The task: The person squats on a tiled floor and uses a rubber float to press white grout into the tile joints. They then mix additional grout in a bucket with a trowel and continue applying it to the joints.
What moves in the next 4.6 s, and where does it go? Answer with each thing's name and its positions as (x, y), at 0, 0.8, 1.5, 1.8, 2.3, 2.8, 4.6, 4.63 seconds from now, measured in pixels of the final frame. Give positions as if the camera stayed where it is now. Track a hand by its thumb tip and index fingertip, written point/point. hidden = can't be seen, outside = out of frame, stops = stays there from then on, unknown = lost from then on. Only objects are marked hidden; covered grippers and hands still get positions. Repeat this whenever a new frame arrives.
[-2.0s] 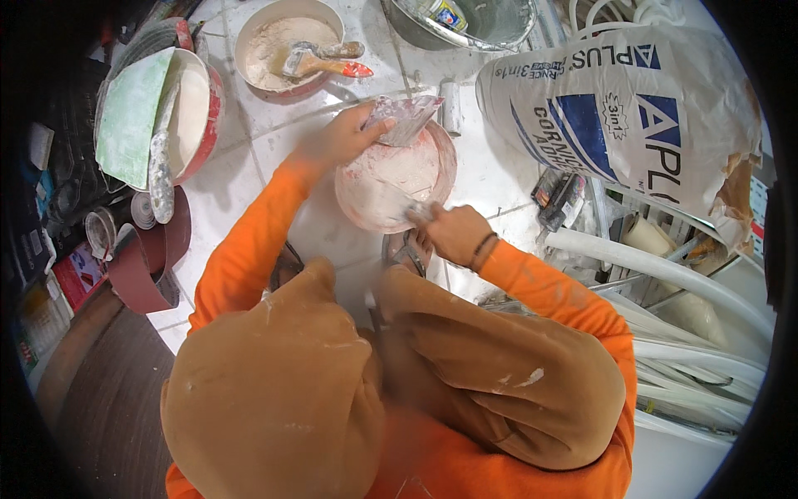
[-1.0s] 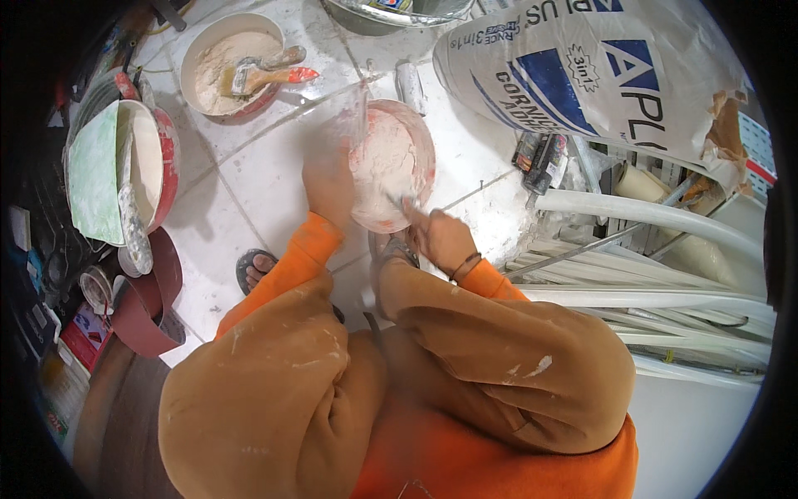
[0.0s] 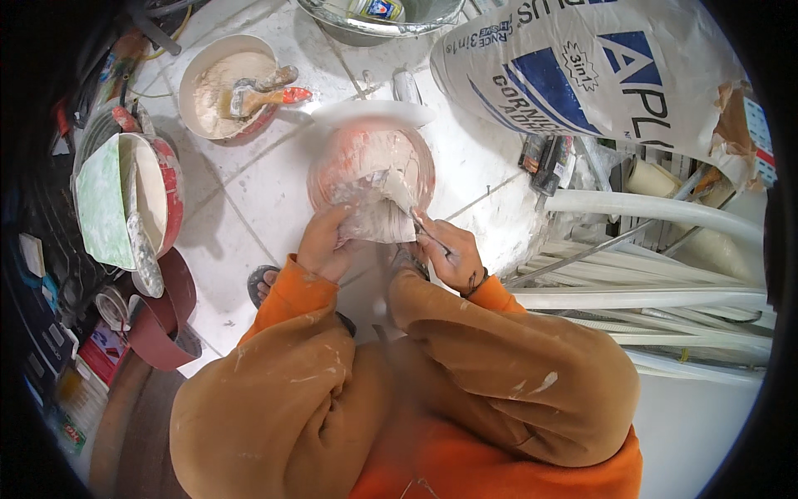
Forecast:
red rubber grout float: (372, 215) (339, 193) (342, 182) (343, 181) (343, 172) (353, 174) (345, 205) (348, 206)
left hand: (349, 202)/(365, 191) (328, 188)/(334, 177) (345, 192)/(343, 180) (349, 196)/(345, 183) (348, 182)/(346, 174) (354, 183)/(348, 166) (336, 200)/(342, 195) (337, 201)/(344, 198)
right hand: (424, 241)/(416, 211) (428, 246)/(417, 219) (421, 235)/(409, 201) (426, 234)/(410, 202) (419, 231)/(403, 206) (424, 220)/(410, 194) (431, 238)/(417, 212) (432, 228)/(417, 205)

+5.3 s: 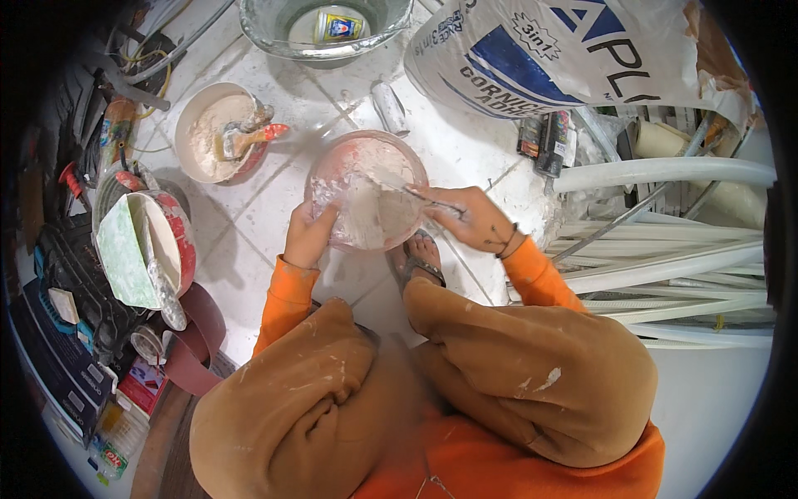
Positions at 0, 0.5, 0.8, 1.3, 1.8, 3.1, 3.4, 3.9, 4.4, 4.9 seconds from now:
metal putty knife: (404, 193) (420, 227) (408, 192) (403, 222) (402, 218) (402, 201) (397, 220) (385, 193) (402, 204) (402, 208)
red rubber grout float: (347, 210) (345, 211) (354, 210) (331, 179) (339, 192) (342, 204) (359, 216) (333, 199) (330, 177) (302, 193)
left hand: (336, 202)/(343, 197) (325, 208)/(338, 199) (354, 216)/(352, 203) (332, 184)/(325, 174) (326, 189)/(332, 178) (327, 199)/(332, 191) (333, 206)/(343, 198) (337, 204)/(334, 195) (329, 184)/(327, 175) (298, 194)/(293, 183)
right hand: (432, 216)/(412, 191) (446, 249)/(429, 224) (431, 213)/(416, 190) (427, 232)/(410, 213) (425, 238)/(404, 210) (423, 232)/(408, 206) (426, 244)/(406, 216) (417, 217)/(394, 189) (432, 226)/(412, 202) (428, 225)/(410, 207)

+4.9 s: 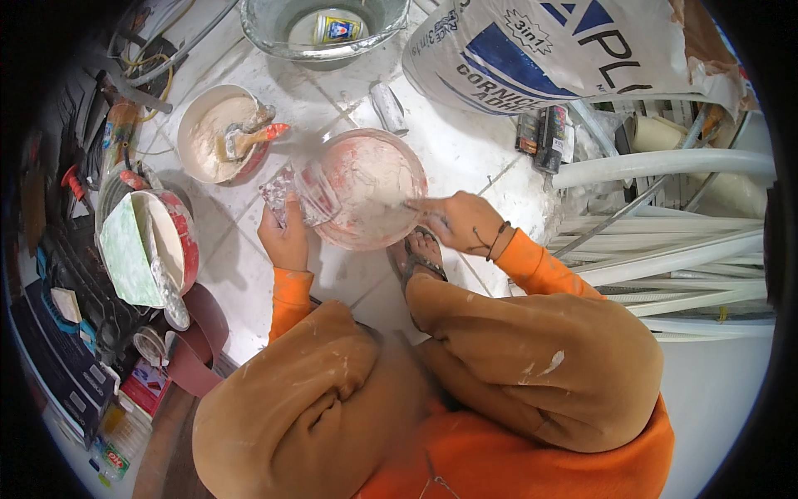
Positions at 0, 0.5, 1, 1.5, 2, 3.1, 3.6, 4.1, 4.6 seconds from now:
red plastic grout bowl: (367, 188) (375, 189) (384, 186) (398, 192) (392, 195) (394, 187) (533, 210) (544, 356) (496, 358)
metal putty knife: (399, 206) (387, 181) (401, 171) (429, 179) (433, 176) (418, 206) (524, 254) (508, 370) (480, 390)
red rubber grout float: (301, 195) (328, 180) (350, 164) (373, 172) (369, 182) (361, 160) (494, 155) (552, 311) (512, 325)
left hand: (296, 195)/(292, 185) (324, 184)/(323, 173) (348, 168)/(349, 159) (371, 182)/(365, 165) (365, 191)/(356, 167) (362, 163)/(349, 148) (490, 163)/(492, 146) (555, 312)/(552, 309) (523, 320)/(521, 313)
right hand: (425, 222)/(407, 204) (400, 204)/(393, 181) (431, 185)/(415, 170) (448, 192)/(437, 177) (460, 206)/(446, 185) (435, 226)/(424, 209) (535, 270)/(522, 264) (505, 388)/(504, 373) (477, 399)/(471, 389)

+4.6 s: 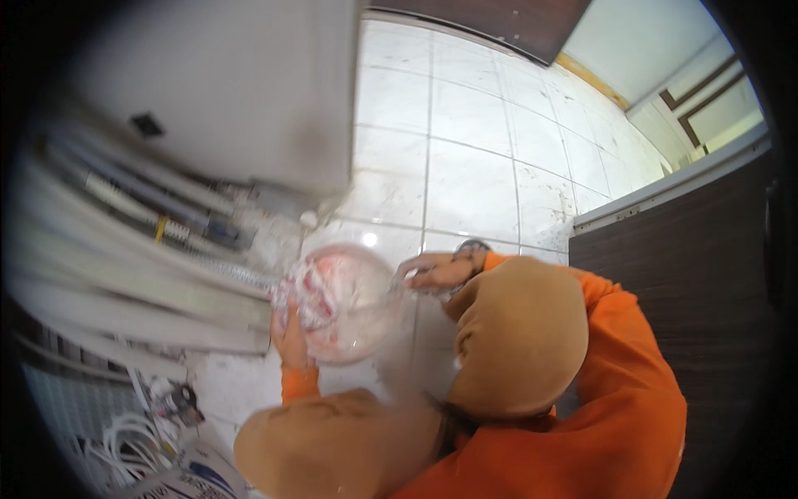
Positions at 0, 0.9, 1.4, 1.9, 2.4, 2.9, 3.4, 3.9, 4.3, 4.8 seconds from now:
red plastic grout bowl: (344, 303) (493, 143) (545, 170) (549, 125) stops
metal putty knife: (393, 289) (460, 194) (534, 223) (550, 225) (567, 174) (587, 151) (556, 146) (513, 171) (501, 180) (416, 139)
red rubber grout float: (305, 297) (474, 111) (545, 148) (551, 127) (566, 84) (570, 64) (547, 64) (534, 63) (538, 78) (555, 87)
left hand: (289, 304)/(289, 294) (475, 101)/(462, 103) (546, 139)/(540, 141) (549, 118)/(548, 122) (559, 75)/(563, 81) (563, 53)/(567, 60) (541, 55)/(544, 61) (527, 51)/(530, 58) (534, 64)/(536, 71) (554, 80)/(548, 84)
right hand: (405, 292)/(401, 294) (551, 164)/(547, 148) (592, 199)/(587, 199) (590, 175)/(591, 176) (588, 122)/(589, 103) (597, 106)/(600, 86) (590, 91)/(582, 90) (565, 116)/(557, 118) (547, 145)/(548, 152) (553, 89)/(548, 89)

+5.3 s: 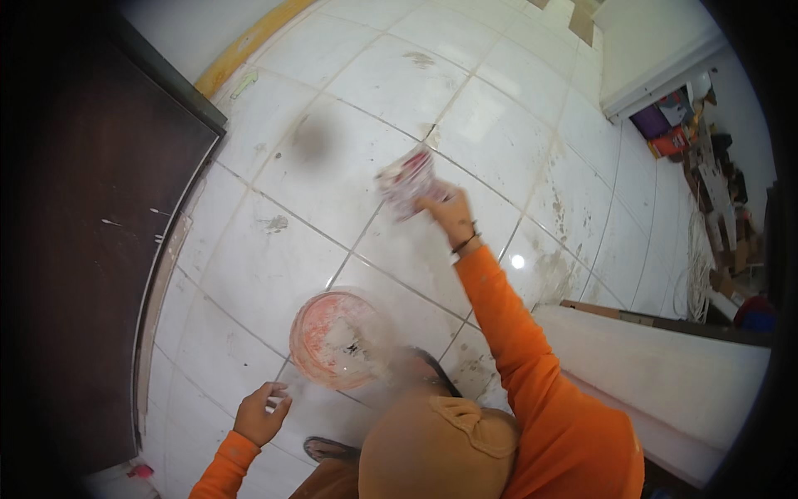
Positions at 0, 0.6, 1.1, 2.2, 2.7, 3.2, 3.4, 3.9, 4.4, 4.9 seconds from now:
red plastic grout bowl: (340, 338) (348, 336) (283, 403) stops
red rubber grout float: (409, 181) (431, 105) (426, 98) (427, 130) (445, 110) (390, 174) (351, 235) (423, 126) (438, 123) (374, 201)
left hand: (289, 399)/(280, 384) (310, 375)/(311, 364) (250, 454)/(244, 445) outside outside outside/(236, 496) (208, 483)/(206, 476) outside outside outside
right hand: (417, 198)/(415, 189) (431, 116)/(425, 107) (434, 106)/(419, 95) (450, 133)/(428, 117) (460, 116)/(445, 109) (402, 190)/(379, 178) (373, 246)/(353, 231) (445, 130)/(422, 120) (459, 130)/(434, 120) (406, 210)/(378, 197)

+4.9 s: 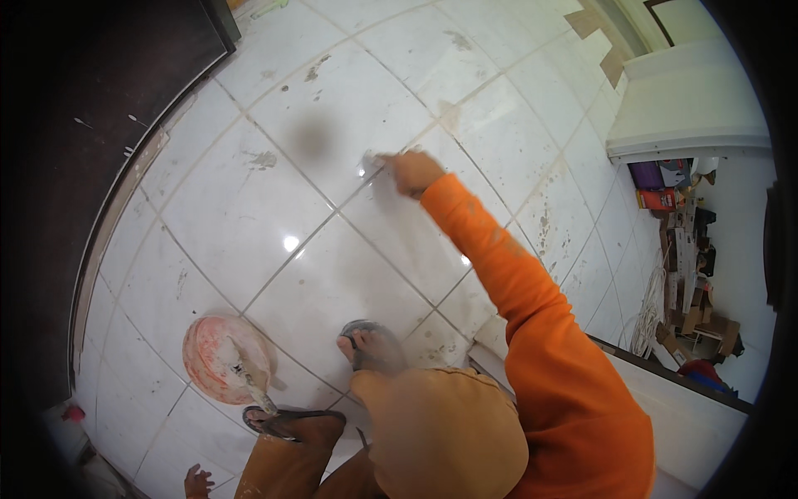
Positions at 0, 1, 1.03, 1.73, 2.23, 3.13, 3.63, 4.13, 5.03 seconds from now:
red rubber grout float: (373, 162) (444, 109) (446, 110) (396, 157) (407, 151) (361, 163) (401, 137) (360, 174) (307, 245)
left hand: (193, 462)/(200, 469) (188, 466)/(186, 460) (189, 468)/(186, 462) (195, 456)/(197, 453) (199, 462)/(195, 453) (191, 455)/(185, 445) (198, 459)/(194, 447) (200, 452)/(196, 440) (207, 452)/(203, 442)
right hand: (404, 180)/(377, 159) (462, 118)/(449, 98) (459, 119)/(449, 99) (421, 177)/(392, 152) (430, 166)/(401, 153) (389, 174)/(359, 159) (414, 153)/(399, 133) (384, 190)/(347, 179) (326, 258)/(295, 235)

